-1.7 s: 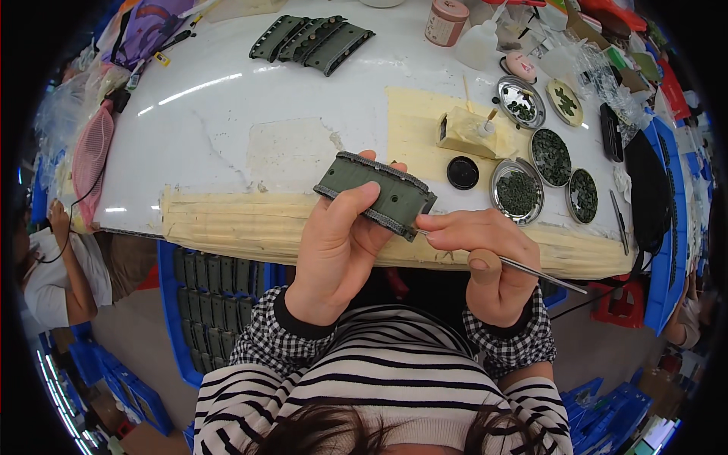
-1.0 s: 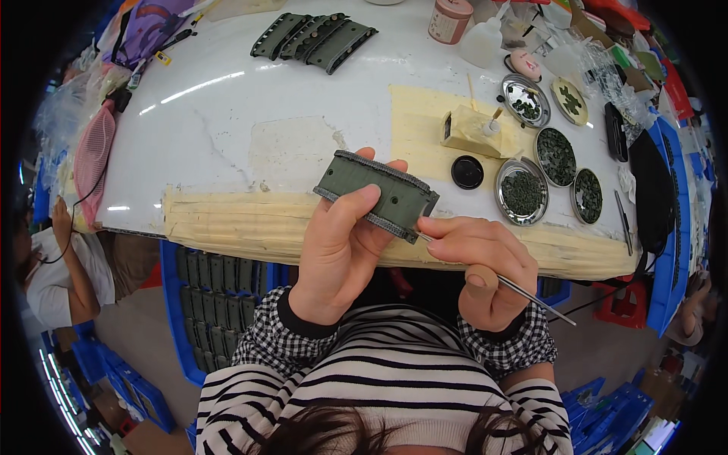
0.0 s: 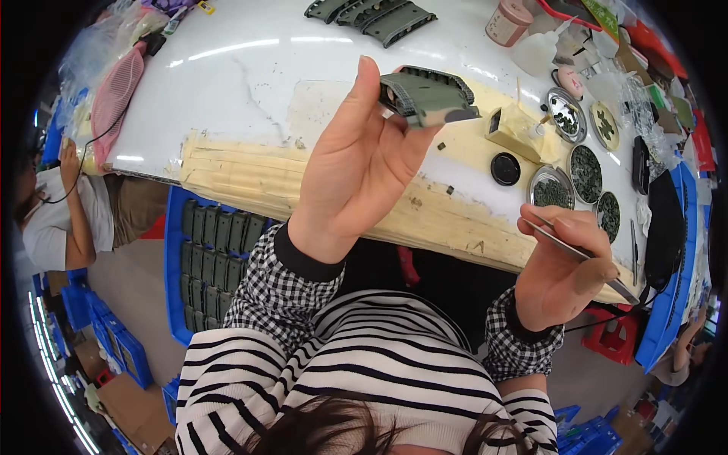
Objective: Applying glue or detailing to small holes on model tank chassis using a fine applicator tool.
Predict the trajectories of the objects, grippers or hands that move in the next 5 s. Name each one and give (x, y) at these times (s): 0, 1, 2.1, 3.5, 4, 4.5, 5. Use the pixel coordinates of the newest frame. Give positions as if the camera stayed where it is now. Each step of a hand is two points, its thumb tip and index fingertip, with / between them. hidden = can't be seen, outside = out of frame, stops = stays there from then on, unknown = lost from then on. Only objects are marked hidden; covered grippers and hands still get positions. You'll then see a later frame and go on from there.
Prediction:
green model tank chassis: (427, 97) (460, 94) (458, 244) (461, 226) stops
metal tweezers: (578, 253) (579, 274) (599, 197) (578, 256) (564, 236) (532, 270) (523, 278)
left hand: (341, 68)/(421, 72) (392, 69)/(467, 93) (457, 247)/(474, 227) (469, 239)/(476, 200) (459, 242)/(470, 201) (466, 244)/(463, 218) (466, 241)/(464, 211)
right hand: (618, 294)/(548, 221) (580, 284)/(546, 224) (602, 189)/(604, 178) (522, 223)/(531, 210) (505, 207)/(512, 198) (510, 212)/(519, 198) (505, 227)/(509, 198)

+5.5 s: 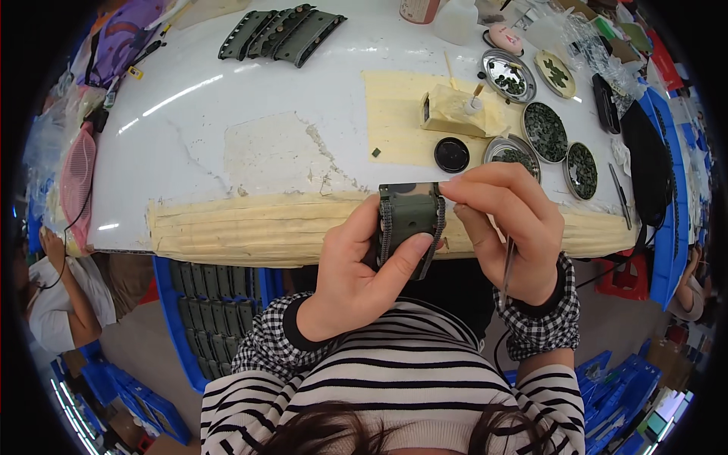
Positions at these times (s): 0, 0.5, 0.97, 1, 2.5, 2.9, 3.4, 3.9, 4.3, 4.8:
green model tank chassis: (408, 227) (406, 231) (399, 233) (399, 234) (434, 243) (430, 247) (435, 244) (434, 241) (397, 227) (389, 234)
metal tweezers: (508, 262) (491, 288) (607, 183) (606, 180) (524, 266) (488, 275) (485, 302) (511, 297) (560, 162) (543, 131)
left hand: (422, 239)/(422, 201) (423, 247)/(424, 204) (414, 239)/(413, 202) (413, 239)/(412, 202) (444, 255)/(443, 214) (445, 260)/(442, 208) (439, 255)/(447, 198) (438, 256)/(442, 213) (404, 227)/(413, 190) (359, 183)/(413, 173)
right hand: (455, 208)/(454, 185) (462, 236)/(472, 201) (594, 174)/(599, 169) (591, 173)/(597, 167) (479, 214)/(488, 205) (445, 217)/(457, 203) (446, 238)/(449, 215) (447, 246)/(457, 223) (521, 131)/(523, 105) (515, 98)/(511, 80)

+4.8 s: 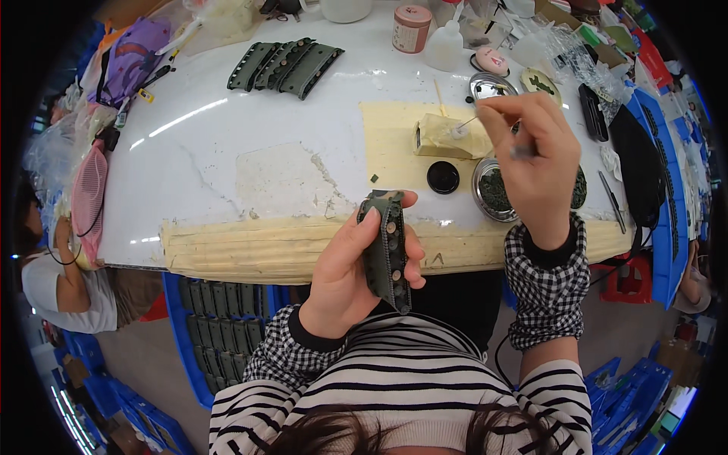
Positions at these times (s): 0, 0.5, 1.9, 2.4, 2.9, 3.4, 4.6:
green model tank chassis: (387, 250) (393, 262) (396, 238) (397, 245) (395, 231) (392, 237) (202, 173)
metal tweezers: (523, 148) (525, 210) (558, 231) (517, 231) (548, 175) (508, 187) hidden
needle glue applicator with tan handle: (473, 118) (450, 187) (488, 168) (451, 195) (490, 125) (462, 118) (462, 118)
left hand: (359, 205)/(407, 194) (371, 214)/(425, 200) (401, 252)/(384, 182) (416, 256)/(388, 182) (396, 244)/(391, 190) (358, 224)/(403, 197) (232, 63)/(214, 59)
right hand: (497, 120)/(492, 103) (472, 175)/(457, 165) (498, 173)/(498, 158) (458, 189)/(453, 179) (500, 121)/(499, 119) (479, 142)/(482, 116) (505, 208)/(506, 197)

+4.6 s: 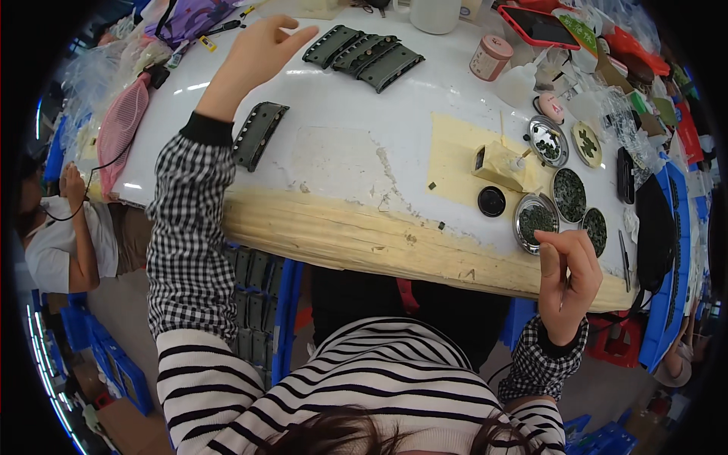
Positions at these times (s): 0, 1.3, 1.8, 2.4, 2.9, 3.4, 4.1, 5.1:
green model tank chassis: (329, 45) (440, 297) (446, 257) (410, 232) (423, 239) (433, 245) (462, 255) (459, 253)
metal tweezers: hidden (513, 345) (501, 330) (573, 259) (563, 234) (562, 235) (549, 268) (517, 316)
left hand: (313, 38)/(293, 28) (377, 257)/(438, 235) (422, 273)/(450, 205) (425, 223)/(443, 201) (441, 233)/(433, 172) (430, 223)/(444, 237) (464, 223)/(469, 256) (458, 226)/(459, 254)
right hand: (540, 243)/(543, 233) (455, 334)/(474, 275) (455, 297)/(491, 244) (570, 243)/(556, 231) (537, 221)/(538, 214) (533, 222)/(538, 214) (503, 278)/(503, 250) (468, 316)/(481, 269)

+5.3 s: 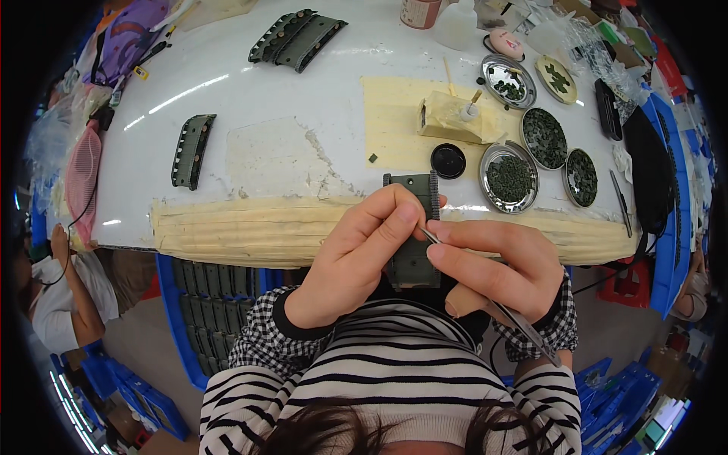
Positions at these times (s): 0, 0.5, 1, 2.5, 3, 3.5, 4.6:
green model tank chassis: (413, 231) (392, 211) (359, 211) (354, 201) (354, 202) (350, 205) (348, 209)
metal tweezers: (491, 298) (548, 209) (515, 180) (502, 240) (498, 241) (492, 261) (479, 279)
left hand: (407, 203)/(417, 234) (401, 217)/(380, 138) (337, 208)/(358, 154) (345, 186)/(355, 160) (347, 187)/(354, 160) (340, 193)/(351, 161) (335, 200)/(349, 163)
right hand: (435, 303)/(437, 251) (516, 192)/(498, 181) (477, 164)/(471, 160) (454, 237)/(438, 215) (450, 238)/(436, 217) (441, 255)/(430, 233) (438, 272)/(428, 246)

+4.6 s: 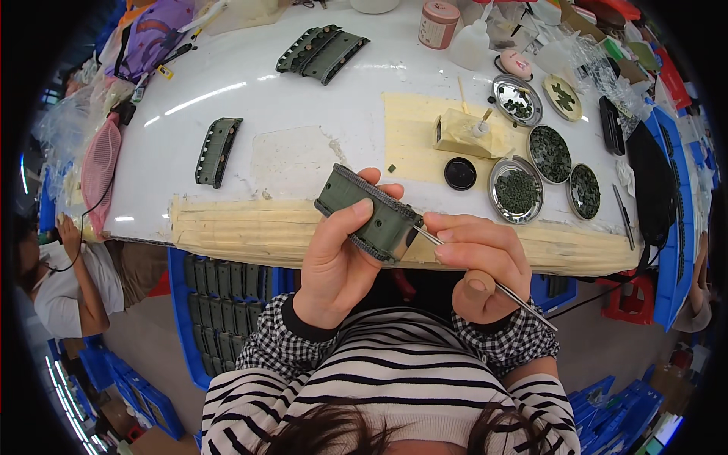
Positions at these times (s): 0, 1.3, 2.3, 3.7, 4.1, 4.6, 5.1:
green model tank chassis: (367, 214) (366, 214) (393, 227) (416, 234) (412, 234) (414, 235) (448, 237)
metal tweezers: (487, 279) (483, 283) (551, 199) (534, 197) (546, 180) (540, 184) (540, 198)
left hand: (357, 204)/(370, 172) (359, 210)/(369, 172) (395, 238)/(404, 197) (396, 216)/(410, 225) (394, 214)/(408, 226) (392, 214)/(407, 228) (422, 194)/(447, 227)
right hand: (449, 272)/(441, 248) (455, 287)/(441, 247) (516, 189)/(517, 186) (501, 196)/(504, 187) (516, 184)/(510, 180) (510, 188)/(507, 185) (545, 189)/(489, 207)

